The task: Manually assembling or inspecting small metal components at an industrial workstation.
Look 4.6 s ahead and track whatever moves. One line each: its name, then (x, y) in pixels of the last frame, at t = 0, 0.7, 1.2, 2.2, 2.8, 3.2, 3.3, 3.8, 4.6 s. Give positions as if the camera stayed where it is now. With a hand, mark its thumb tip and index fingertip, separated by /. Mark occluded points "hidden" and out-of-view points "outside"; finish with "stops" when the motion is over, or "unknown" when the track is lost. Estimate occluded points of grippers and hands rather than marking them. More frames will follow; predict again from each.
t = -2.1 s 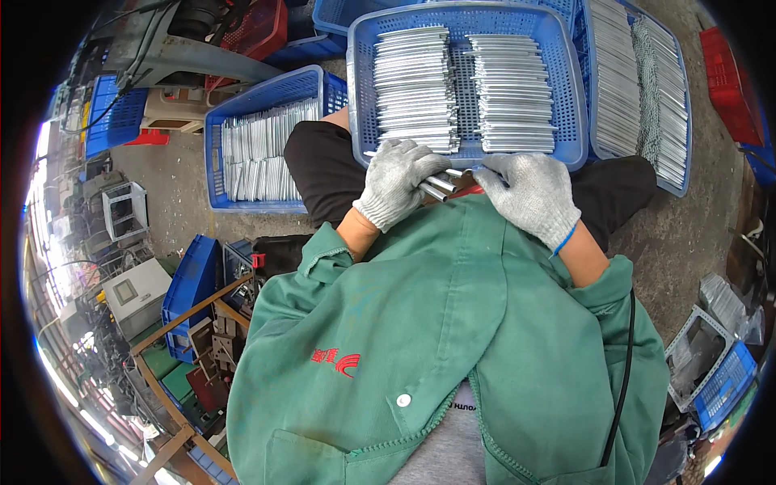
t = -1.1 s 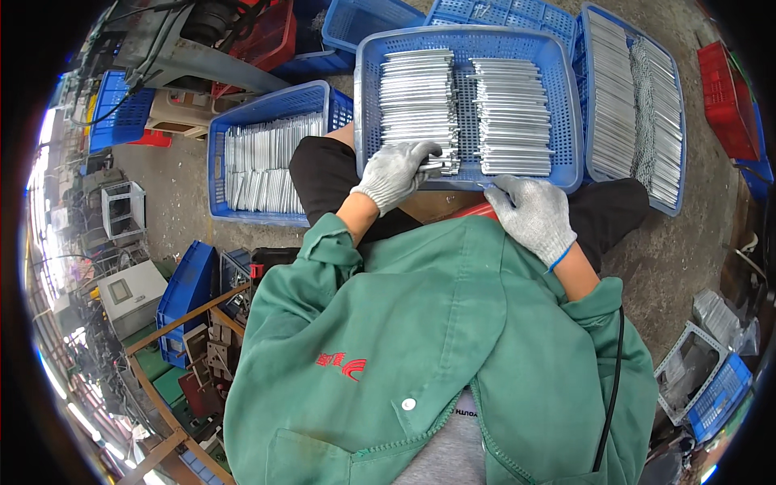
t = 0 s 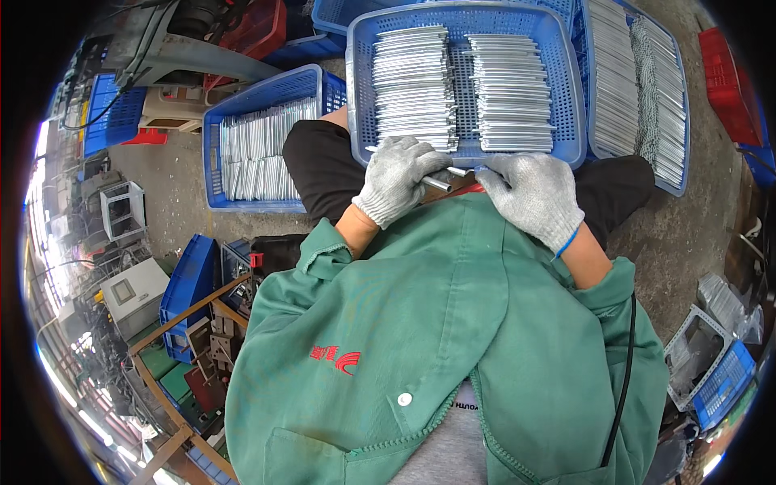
small blue deburring tool: (480, 170) (478, 179) (487, 162) (478, 178) (480, 171) (478, 172) (477, 170) (494, 165) (510, 188)
small bunch of metal tubes: (430, 176) (430, 175) (422, 128) (433, 172) (432, 171) (432, 171) (432, 169) (416, 137) hidden
left hand: (447, 175)/(447, 161) (446, 173)/(445, 159) (420, 128)/(425, 118) (445, 180)/(443, 168) (451, 183)/(453, 167) (449, 183)/(451, 167) (449, 182)/(451, 167) (437, 140)/(434, 129) (460, 133)/(463, 121)
right hand: (488, 175)/(498, 180) (483, 182)/(490, 183) (493, 167)/(499, 164) (488, 182)/(492, 178) (489, 179)/(494, 176) (487, 179)/(491, 178) (487, 178)/(492, 178) (497, 172)/(503, 174) (512, 194)/(513, 190)

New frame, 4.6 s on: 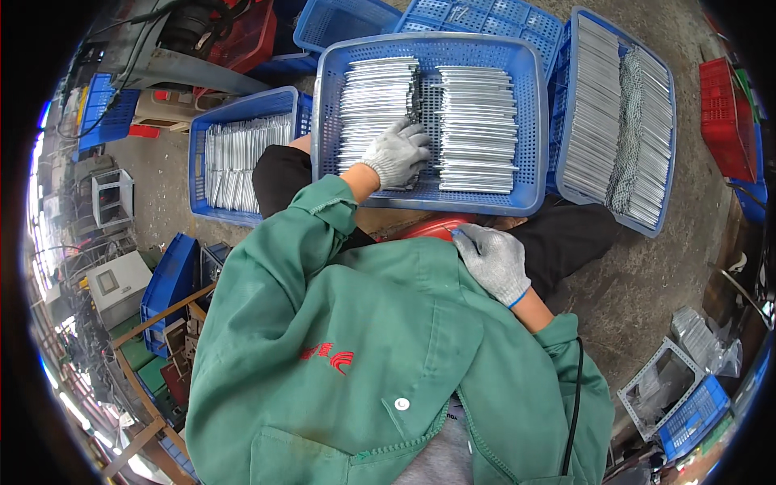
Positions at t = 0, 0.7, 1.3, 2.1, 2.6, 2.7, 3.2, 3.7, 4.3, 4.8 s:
small blue deburring tool: (458, 230) (459, 233) (452, 226) (441, 213) (419, 232) (418, 231) (417, 228) (417, 227) (435, 208) (438, 209)
large bunch of metal tubes: hidden (489, 188) (462, 146) (362, 189) (359, 232) (360, 237) (362, 242) (361, 245) (371, 179) (370, 167)
left hand: (422, 167)/(427, 154) (491, 207)/(481, 187) (486, 138)/(492, 141) (373, 209)/(383, 197) (355, 231)/(370, 211) (361, 236)/(373, 215) (366, 239)/(370, 215) (367, 240)/(370, 214) (363, 185)/(367, 169) (360, 178)/(365, 161)
right hand: (458, 237)/(462, 232) (463, 240)/(467, 231) (444, 231)/(454, 229) (446, 226)/(451, 216) (430, 239)/(435, 227) (430, 239)/(436, 228) (428, 237)/(434, 231) (429, 237)/(432, 231) (438, 218)/(445, 211) (443, 221)/(450, 211)

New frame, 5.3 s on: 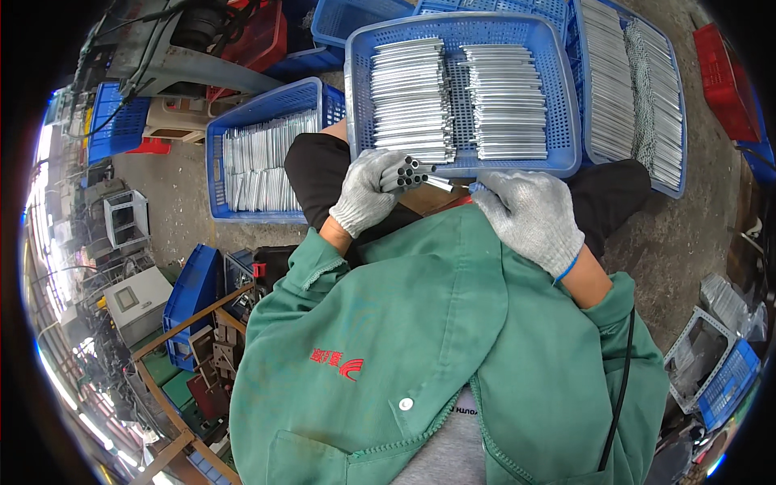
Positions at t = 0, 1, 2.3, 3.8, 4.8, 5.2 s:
small blue deburring tool: (475, 187) (466, 205) hidden (481, 185) (487, 174) (490, 170)
large bunch of metal tubes: (405, 176) (407, 207) (422, 128) (418, 178) (419, 137) (411, 138)
left hand: (406, 184)/(412, 168) (417, 203)/(419, 187) (419, 139)/(414, 121) (411, 183)/(426, 162) (405, 147)/(407, 136) (408, 152)/(410, 131)
right hand: (485, 195)/(487, 184) (482, 205)/(484, 200) (509, 170)/(515, 162) (491, 189)/(493, 182) unknown

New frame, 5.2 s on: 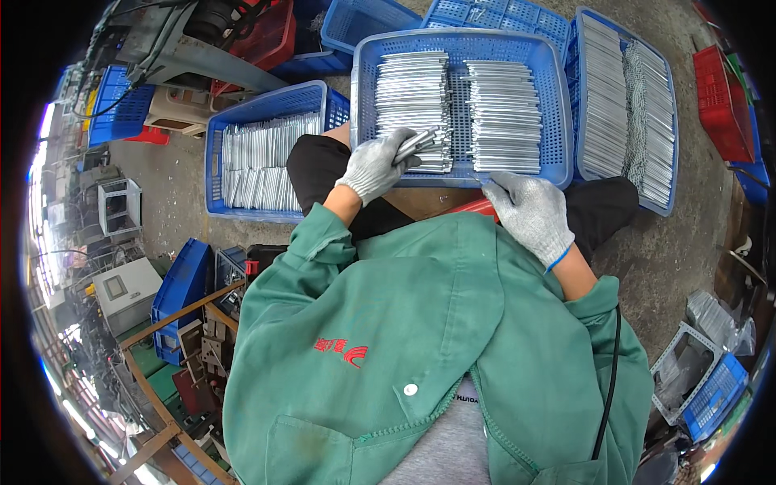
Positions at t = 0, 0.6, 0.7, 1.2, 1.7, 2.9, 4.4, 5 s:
small blue deburring tool: (485, 181) (475, 192) (473, 193) (473, 193) (473, 195) (482, 185) (477, 191) (490, 179)
large bunch of metal tubes: (411, 147) (415, 169) (416, 173) (416, 188) (415, 194) (411, 152) (417, 189) (423, 158)
left hand: (408, 159)/(410, 140) (413, 187)/(420, 168) (413, 188)/(420, 169) (416, 193)/(426, 175) (415, 196)/(426, 180) (410, 162)/(410, 146) (418, 193)/(429, 179) (416, 165)/(420, 154)
right hand: (492, 190)/(496, 182) (484, 197)/(491, 200) (483, 197)/(491, 201) (483, 201)/(489, 203) (482, 202)/(486, 198) (489, 192)/(493, 186) (486, 200)/(488, 193) (492, 187)/(498, 185)

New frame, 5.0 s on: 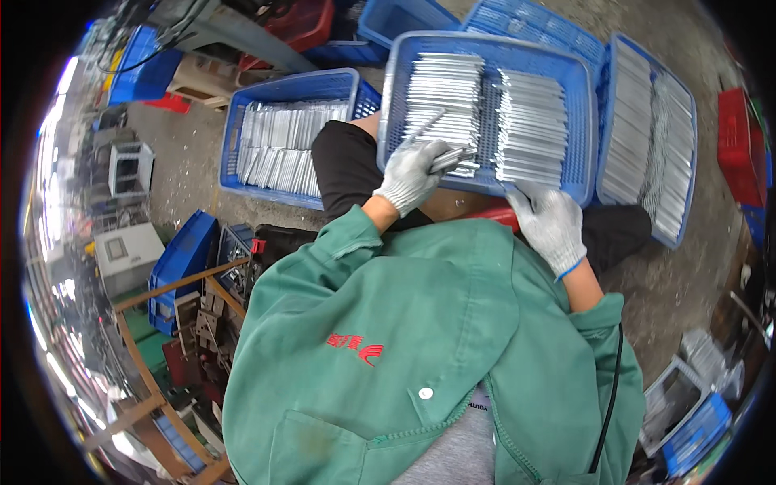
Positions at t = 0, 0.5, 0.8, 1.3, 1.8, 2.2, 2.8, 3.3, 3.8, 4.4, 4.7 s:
small blue deburring tool: (510, 189) (511, 198) (508, 200) (509, 195) (495, 201) (494, 204) (484, 212) (480, 209) (502, 192) (496, 195) (492, 199)
large bunch of metal tubes: (445, 160) (437, 124) (447, 124) (454, 144) (445, 181) (444, 197) (443, 206) (439, 207) (445, 142) (437, 169) (441, 179)
left hand: (438, 166)/(442, 156) (425, 125)/(423, 122) (434, 125)/(431, 122) (443, 159)/(451, 148) (441, 195)/(452, 182) (448, 203)/(457, 186) (454, 209)/(460, 189) (453, 211)/(457, 189) (438, 149)/(442, 134) (437, 177)/(445, 167) (437, 185)/(450, 176)
right hand: (512, 197)/(517, 196) (513, 205)/(519, 200) (513, 206)/(517, 200) (514, 203)/(519, 198) (502, 209)/(505, 199) (502, 214)/(507, 207) (497, 215)/(500, 210) (491, 214)/(493, 213) (505, 197)/(510, 197) (501, 200)/(506, 200) (501, 205)/(504, 202)

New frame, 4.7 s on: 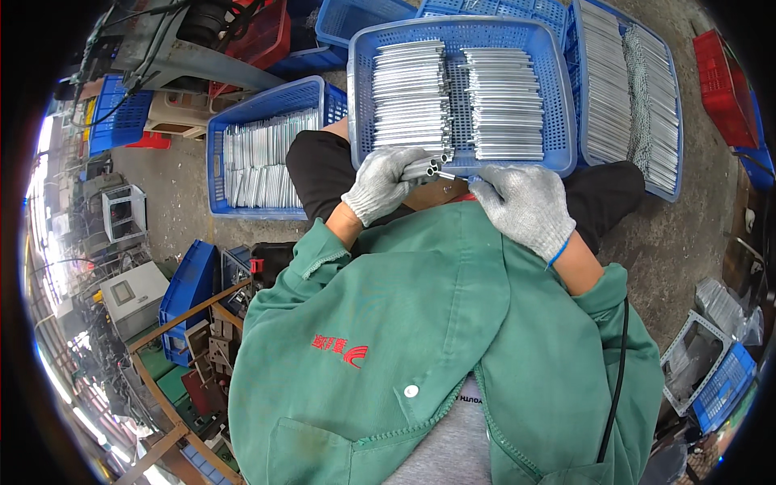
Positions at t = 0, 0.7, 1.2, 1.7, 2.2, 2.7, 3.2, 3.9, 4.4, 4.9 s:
small blue deburring tool: (473, 179) (477, 182) (486, 172) (494, 163) (502, 163) (484, 174) (482, 172) stops
large bunch of metal tubes: (421, 167) (426, 185) (432, 176) (428, 114) (424, 132) (428, 157) (435, 167) (433, 167) (428, 132) (417, 143)
left hand: (418, 174)/(429, 163) (424, 185)/(437, 170) (422, 178)/(433, 158) (417, 121)/(422, 109) (426, 142)/(423, 132) (426, 167)/(431, 151) (436, 170)/(441, 153) (434, 174)/(440, 157) (415, 143)/(421, 129) (413, 147)/(424, 131)
right hand: (483, 184)/(486, 180) (486, 187)/(489, 184) (477, 183)/(489, 181) (493, 164)/(500, 165) (504, 171)/(509, 165) (490, 180)/(494, 172) (492, 182)/(497, 180) (490, 181)/(497, 180) (491, 172)/(497, 168) (492, 176)/(500, 169)

